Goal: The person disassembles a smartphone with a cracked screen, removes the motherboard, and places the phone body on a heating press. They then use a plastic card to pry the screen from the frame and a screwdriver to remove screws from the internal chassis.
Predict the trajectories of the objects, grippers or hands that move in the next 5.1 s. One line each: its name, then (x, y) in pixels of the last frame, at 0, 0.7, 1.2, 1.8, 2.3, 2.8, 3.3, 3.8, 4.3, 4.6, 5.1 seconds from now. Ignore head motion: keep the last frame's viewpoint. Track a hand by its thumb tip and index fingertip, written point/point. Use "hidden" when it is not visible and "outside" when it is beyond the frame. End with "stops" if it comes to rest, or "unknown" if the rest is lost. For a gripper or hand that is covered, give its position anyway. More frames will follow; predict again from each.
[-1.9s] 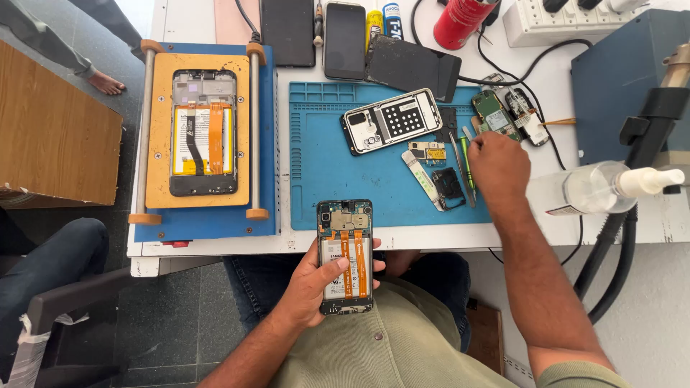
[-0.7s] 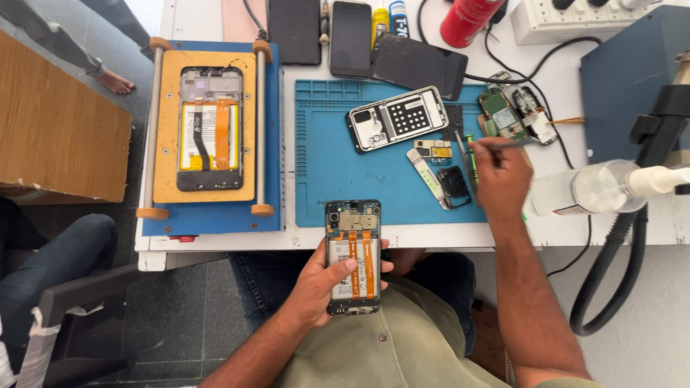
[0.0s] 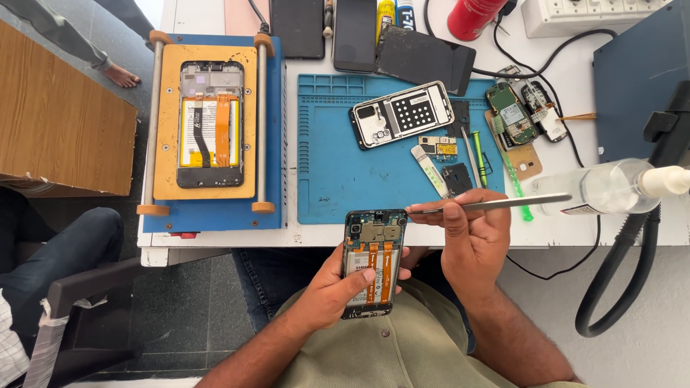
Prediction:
opened smartphone with white battery and two orange flex cables: (372, 263) (375, 266) (373, 262) (371, 261) (371, 266) (364, 260) (359, 258) (342, 253) (352, 253) (359, 254) (370, 254)
metal tweezers: (491, 204) (477, 187) (479, 213) (477, 228) (455, 205) (492, 255) (452, 208) (389, 193) stops
green screwdriver: (480, 158) (480, 158) (480, 158) (480, 158) (480, 158) (480, 158) (480, 158) (480, 158) (481, 152) (495, 155) (425, 227)
phone motherboard with metal shields and camera: (377, 230) (383, 230) (377, 225) (373, 231) (373, 233) (364, 224) (357, 221) (339, 214) (350, 214) (357, 215) (369, 214)
left hand: (371, 269)/(383, 235) (371, 269)/(389, 237) (372, 267)/(387, 234) (373, 272)/(383, 239) (370, 274)/(384, 240) (363, 268)/(376, 232) (358, 265)/(371, 231) (343, 258)/(353, 224) (351, 256)/(363, 225) (358, 255)/(368, 225) (368, 254)/(378, 222)
right hand: (452, 208)/(460, 199) (452, 196)/(450, 186) (445, 220)/(452, 206) (441, 228)/(451, 216) (442, 214)/(439, 205) (449, 256)/(464, 238) (449, 204)/(447, 197) (447, 182)/(448, 177) (483, 164)/(489, 161) (499, 156)/(508, 130) (426, 233)/(475, 204)

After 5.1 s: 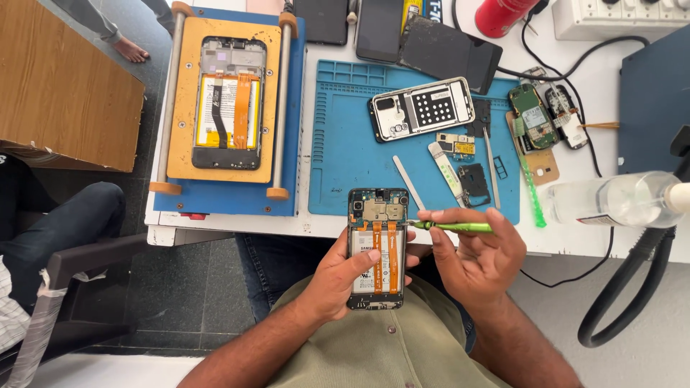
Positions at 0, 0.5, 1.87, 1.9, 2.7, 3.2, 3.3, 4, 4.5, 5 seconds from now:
opened smartphone with white battery and two orange flex cables: (377, 249) (378, 247) (382, 230) stops
green screwdriver: (453, 226) (445, 226) (421, 197) (421, 197) (420, 201) (423, 203) (421, 200) (449, 183) (472, 170) (513, 153)
phone motherboard with metal shields and camera: (379, 209) (381, 207) (382, 191) stops
left hand: (376, 249)/(388, 218) (377, 249)/(389, 218) (382, 226)/(390, 201) (382, 225)/(390, 200) (377, 222)/(383, 198) (378, 226)/(384, 199) stops
right hand: (437, 233)/(493, 206) (434, 235)/(486, 214) (414, 200)/(429, 172) (415, 200)/(429, 172) (415, 199)/(421, 173) (419, 198)/(429, 169) (421, 196)/(432, 169) (429, 190)/(507, 150) (456, 177)/(465, 148) (469, 168)/(511, 122)

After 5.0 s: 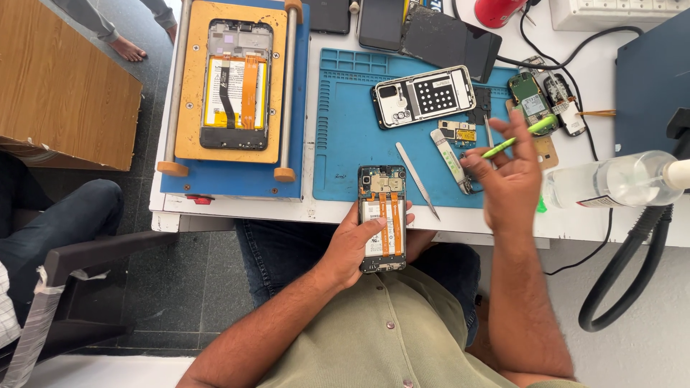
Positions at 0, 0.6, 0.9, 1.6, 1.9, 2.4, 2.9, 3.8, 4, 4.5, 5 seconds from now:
opened smartphone with white battery and two orange flex cables: (383, 218) (383, 219) (384, 218) (381, 221) (381, 221) (381, 221) (380, 223) (382, 232) (384, 237) (390, 242) (390, 244)
metal tweezers: (417, 180) (417, 180) (417, 180) (417, 180) (417, 180) (417, 180) (417, 180) (488, 164) (514, 184) (527, 180) (525, 182)
green screwdriver: (513, 140) (476, 106) (471, 74) (523, 144) (534, 152) (522, 153) (512, 158) stops
phone motherboard with metal shields and camera: (383, 181) (385, 182) (386, 182) (384, 185) (383, 186) (382, 185) (383, 186) (386, 197) (388, 204) (397, 212) (397, 215)
left hand: (382, 217)/(389, 193) (383, 217)/(391, 191) (384, 217)/(391, 191) (383, 219)/(392, 195) (383, 219)/(390, 196) (383, 219)/(390, 196) (382, 220)/(390, 198) (381, 234)/(393, 207) (384, 241)/(397, 212) (389, 249)/(403, 221) (388, 252)/(402, 223)
right hand: (470, 158)/(510, 112) (436, 137)/(478, 76) (433, 104)/(484, 35) (486, 156)/(538, 113) (505, 170)/(518, 143) (511, 174)/(508, 160) (435, 201)/(440, 195) (474, 195)/(467, 177) (468, 196)/(471, 189) (454, 194)/(465, 186) (457, 196)/(466, 187)

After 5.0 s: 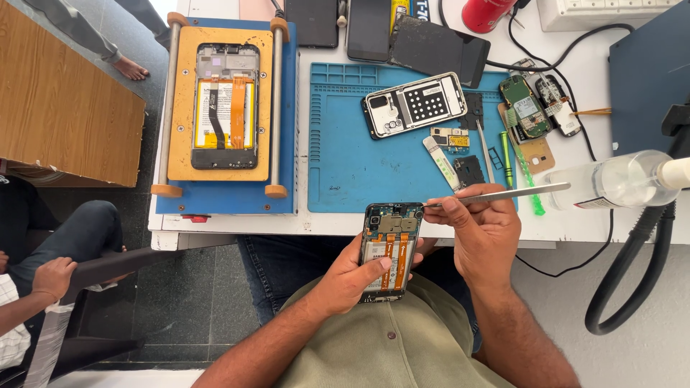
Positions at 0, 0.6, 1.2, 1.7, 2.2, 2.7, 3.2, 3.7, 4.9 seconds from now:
opened smartphone with white battery and two orange flex cables: (389, 251) (389, 259) (386, 253) (386, 253) (383, 260) (371, 254) (354, 154) (328, 131) (340, 134)
metal tweezers: (499, 195) (482, 185) (476, 189) (475, 192) (460, 211) (516, 195) (511, 193) stops
phone motherboard with metal shields and camera: (395, 222) (398, 224) (392, 220) (393, 221) (393, 225) (449, 186) (449, 175) (440, 178) (442, 167)
left hand: (387, 259)/(401, 230) (386, 260)/(405, 237) (386, 260)/(361, 195) (386, 258)/(367, 198) (385, 263)/(372, 203) (371, 258)/(346, 195) (354, 175)/(330, 109) (329, 126)/(316, 70) (304, 213)/(308, 192)
right hand: (452, 202)/(461, 192) (452, 201)/(454, 194) (443, 205)/(445, 198) (460, 203)/(447, 203) (432, 225)/(416, 223) (493, 194)/(480, 188) (483, 186)/(475, 178) (474, 192)/(467, 183) (471, 178)/(467, 171)

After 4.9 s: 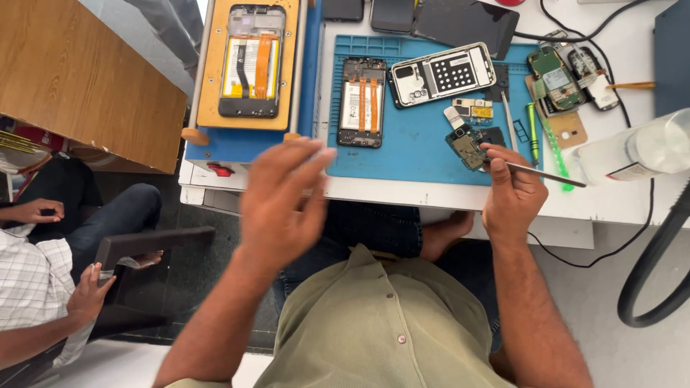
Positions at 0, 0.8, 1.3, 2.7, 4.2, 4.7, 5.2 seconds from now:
cracked-screen smartphone with yellow-edged battery: (252, 61) (252, 61) (252, 61) (252, 61) (252, 61) (278, 50) (472, 105)
metal tweezers: (534, 171) (529, 175) (526, 173) (488, 119) (451, 142) stops
phone motherboard with metal shields and camera: (467, 148) (463, 148) (460, 149) (424, 141) stops
left hand: (322, 177)/(327, 152) (368, 192)/(376, 169) (366, 200)/(375, 171) (375, 210)/(380, 197) (305, 77)/(235, 6) (304, 79)/outside (471, 150)/(435, 39)
right hand: (497, 159)/(493, 152) (493, 150)/(491, 144) (485, 154)/(482, 146) (467, 140)/(461, 135) (461, 161)/(462, 156) (454, 161)/(456, 155) (505, 118)/(436, 84)

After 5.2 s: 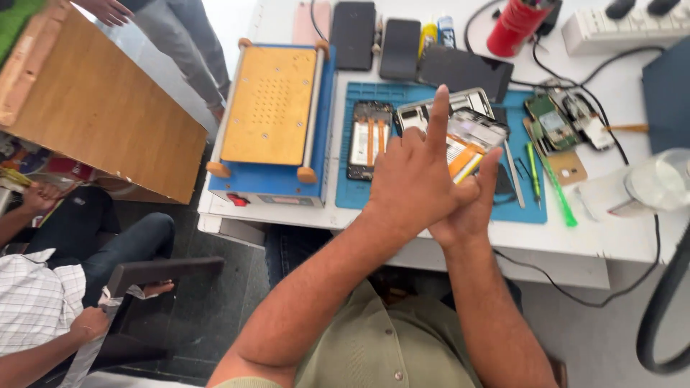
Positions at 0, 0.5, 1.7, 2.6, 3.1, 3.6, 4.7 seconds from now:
opened smartphone with white battery and two orange flex cables: (370, 138) (370, 138) (392, 121) (375, 73) (323, 84) (297, 86) (290, 92)
cracked-screen smartphone with yellow-edged battery: (470, 145) (399, 214) (362, 279) (355, 284) (353, 286) (344, 286) (354, 288)
left hand: (473, 186)/(436, 87) (371, 206)/(408, 189) (329, 258)/(398, 266) (333, 260)/(396, 262) (330, 262)/(393, 259) (323, 264)/(384, 258) (329, 264)/(393, 265)
right hand: (504, 157)/(439, 125) (406, 217)/(448, 165) (387, 136)/(421, 92) (414, 46)/(360, 73) (320, 91)/(332, 62) (272, 98)/(309, 56) (302, 102)/(297, 77)

